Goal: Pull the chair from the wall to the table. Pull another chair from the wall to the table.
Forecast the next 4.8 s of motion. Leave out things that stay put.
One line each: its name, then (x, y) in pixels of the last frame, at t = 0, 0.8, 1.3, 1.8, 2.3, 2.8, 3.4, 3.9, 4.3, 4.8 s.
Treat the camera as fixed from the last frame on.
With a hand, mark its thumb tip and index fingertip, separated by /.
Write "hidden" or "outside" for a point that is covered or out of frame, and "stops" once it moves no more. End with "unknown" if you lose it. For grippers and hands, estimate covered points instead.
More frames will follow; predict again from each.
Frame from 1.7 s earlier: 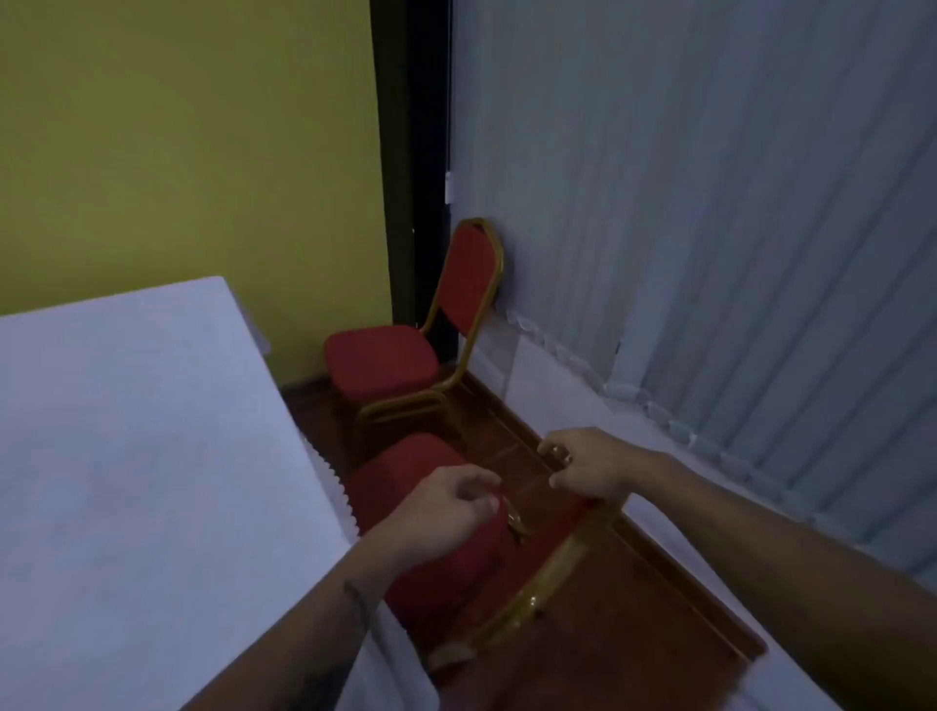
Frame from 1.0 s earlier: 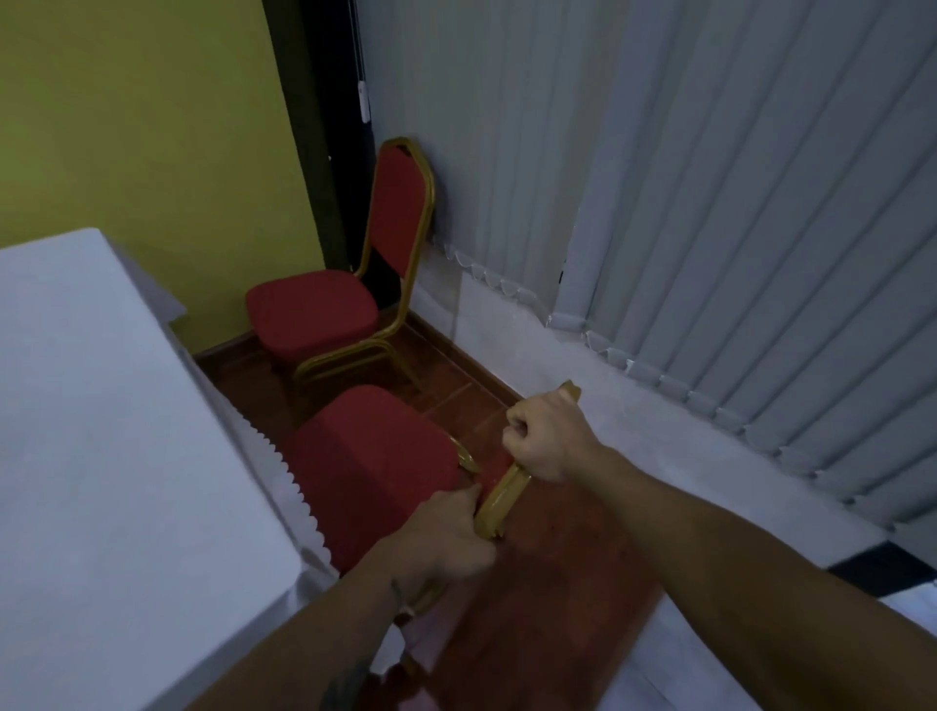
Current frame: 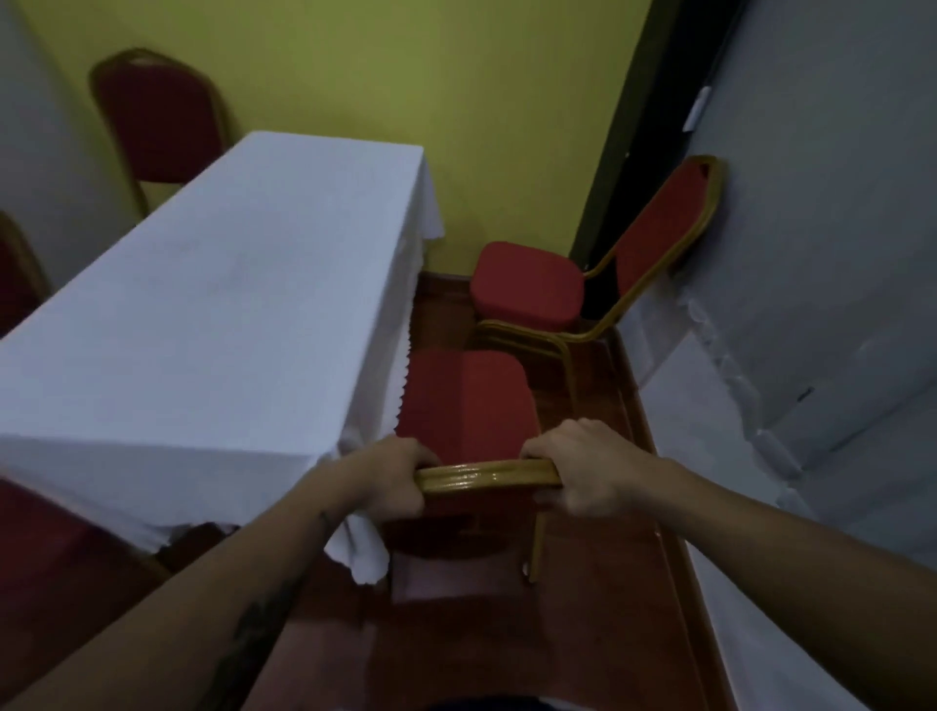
red chair with gold frame: (471, 447) (475, 438) (493, 404) (493, 374) (479, 347) (448, 328) (427, 323) (432, 326) (469, 294) (449, 315)
red chair with gold frame: (571, 293) (571, 293) (571, 293) (571, 293) (571, 293) (571, 293) (571, 293) (571, 293) (571, 293) (609, 302)
left hand: (416, 500)/(448, 481) (438, 447)/(453, 444) (490, 409)/(492, 401) (512, 373)/(504, 373) (499, 345)/(494, 345) (477, 319)/(475, 311) (476, 286)/(474, 280) (483, 296)/(486, 288) (525, 180)/(508, 180) (671, 169)/(671, 175)
right hand: (532, 496)/(529, 476) (537, 413)/(527, 402) (552, 368)/(536, 358) (553, 315)/(530, 318) (522, 283)/(511, 273) (485, 258)/(472, 248) (466, 245)/(451, 235) (478, 244)/(460, 236) (561, 192)/(542, 183) (709, 159)/(700, 156)

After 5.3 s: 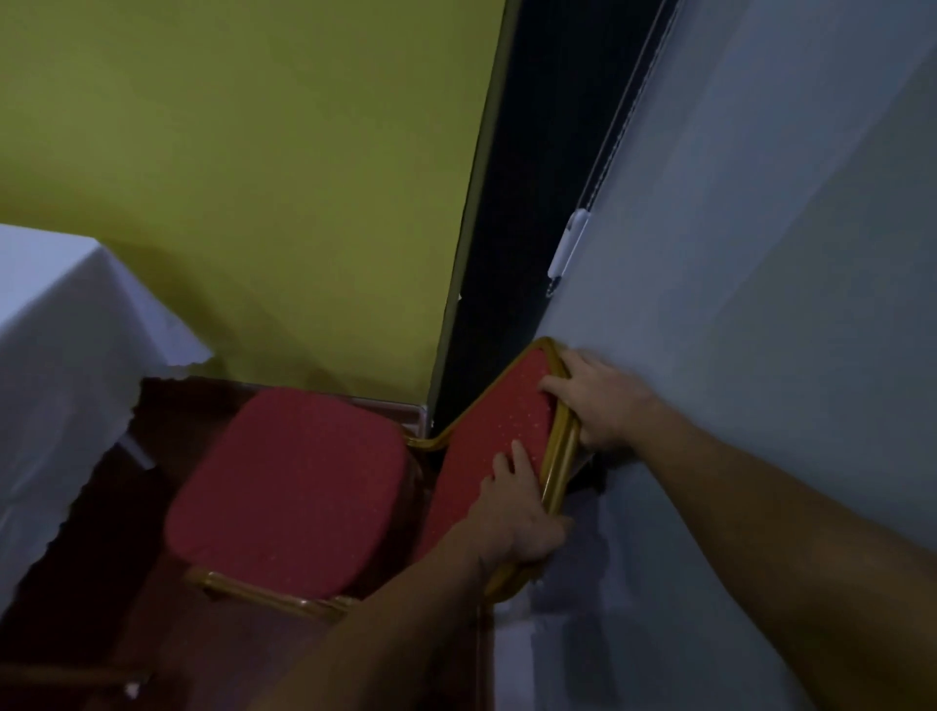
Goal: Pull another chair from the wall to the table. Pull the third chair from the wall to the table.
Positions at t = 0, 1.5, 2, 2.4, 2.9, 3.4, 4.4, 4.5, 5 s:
red chair with gold frame: (410, 506) (155, 507) (139, 507) (103, 489) (21, 444) outside hidden hidden hidden
left hand: (574, 520)/(516, 438) (129, 611)/(157, 576) (116, 609)/(133, 567) (46, 586)/(73, 548) outside outside unknown
right hand: (564, 432)/(540, 383) (281, 424)/(249, 428) (232, 400)/(208, 409) (177, 392)/(157, 397) (89, 363)/(65, 361) (59, 339)/(43, 339) unknown

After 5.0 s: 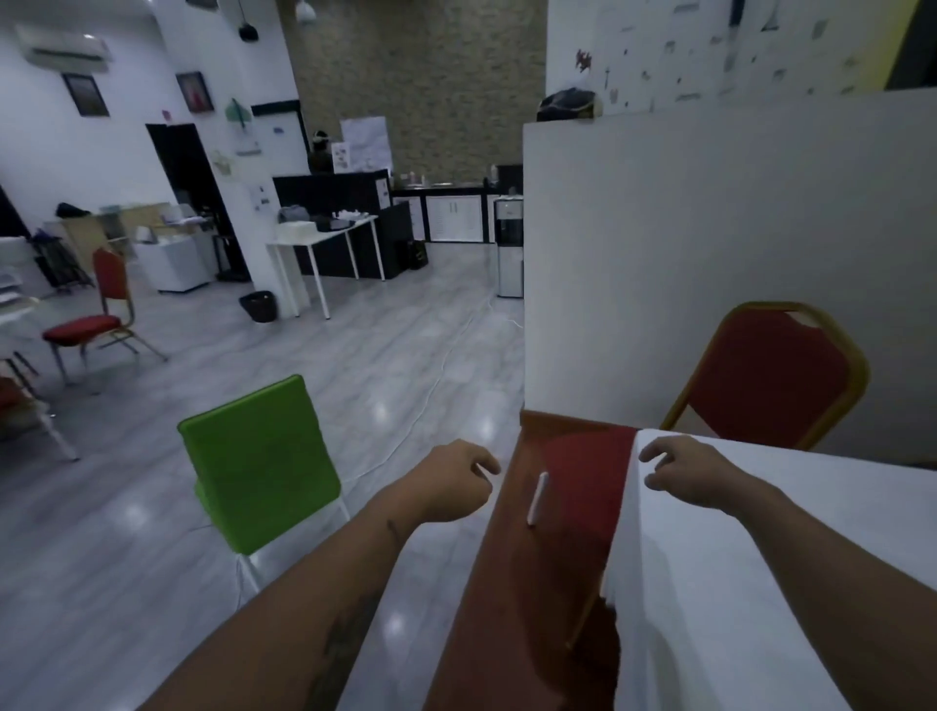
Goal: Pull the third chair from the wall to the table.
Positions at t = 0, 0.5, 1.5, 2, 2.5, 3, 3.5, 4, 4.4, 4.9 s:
red chair with gold frame: (732, 410) (732, 410) (732, 410) (735, 401) (727, 431) (725, 401) (714, 377) (708, 388) (740, 406) (746, 424)
left hand: (480, 482)/(501, 470) (461, 370)/(479, 369) (640, 281)/(652, 287) (741, 282)/(752, 290) (738, 307)/(741, 308) (718, 293)/(725, 296) (699, 281)/(710, 287) (691, 293)/(707, 298) (697, 289)/(703, 293) (731, 304)/(752, 318)
right hand: (649, 483)/(640, 467) (581, 405)/(577, 394) (702, 323)/(707, 318) (771, 308)/(790, 322) (796, 308)/(811, 337) (767, 289)/(790, 310) (741, 271)/(767, 291) (728, 272)/(754, 293) (695, 292)/(733, 306) (680, 305)/(693, 318)

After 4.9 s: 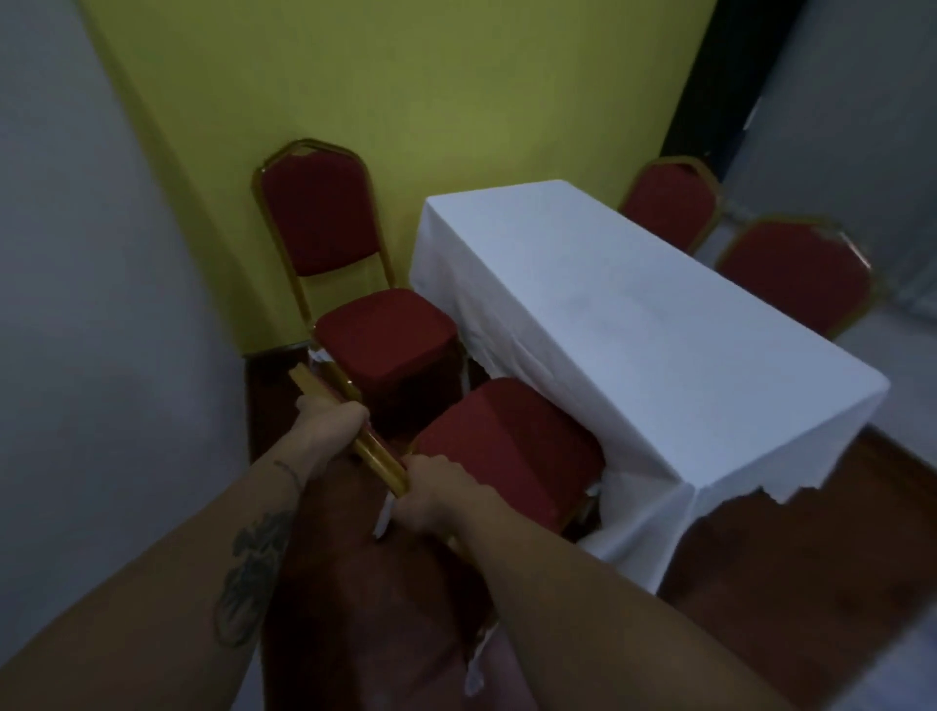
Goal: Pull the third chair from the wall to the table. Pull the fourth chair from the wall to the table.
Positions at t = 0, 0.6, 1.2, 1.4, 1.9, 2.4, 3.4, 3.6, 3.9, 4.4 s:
red chair with gold frame: (461, 447) (471, 441) (470, 418) (464, 418) (467, 416) (472, 408) (495, 395) (486, 438) (473, 428) hidden
left hand: (365, 419)/(334, 413) (378, 398)/(342, 390) (376, 342)/(349, 344) (373, 337)/(347, 336) (376, 339)/(336, 325) (377, 333)/(335, 314) (424, 313)/(395, 299) (421, 296)/(394, 303) (355, 248)/(356, 258) (284, 171)/(291, 172)
right hand: (390, 510)/(404, 486) (407, 479)/(417, 466) (381, 426)/(394, 410) (381, 424)/(393, 397) (384, 426)/(391, 409) (389, 414)/(390, 394) (436, 390)/(444, 369) (411, 360)/(437, 337) (377, 291)/(398, 283) (337, 214)/(356, 208)

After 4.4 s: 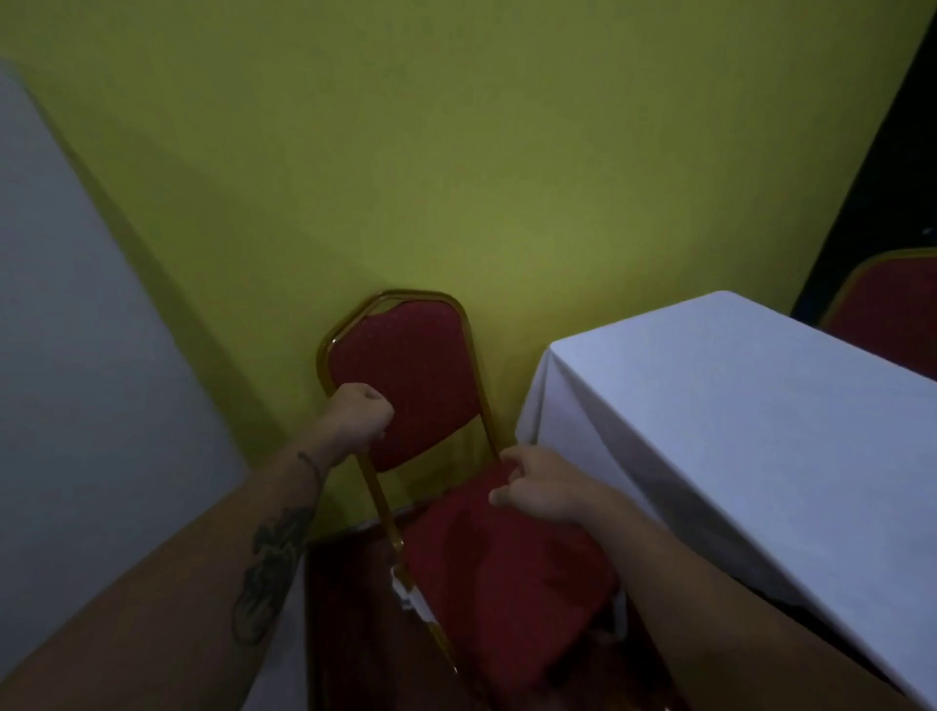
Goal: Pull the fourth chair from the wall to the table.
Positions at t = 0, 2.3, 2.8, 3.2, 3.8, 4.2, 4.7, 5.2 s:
red chair with gold frame: (461, 498) (518, 478) (513, 494) (515, 499) (562, 517) (578, 510) (583, 544) (591, 537)
right hand: (483, 496)/(501, 449) (379, 413)/(427, 376) (385, 470)/(416, 447) (422, 545)/(440, 506) (515, 599)/(500, 535) (534, 586)/(527, 518) outside (667, 696)/(685, 707)

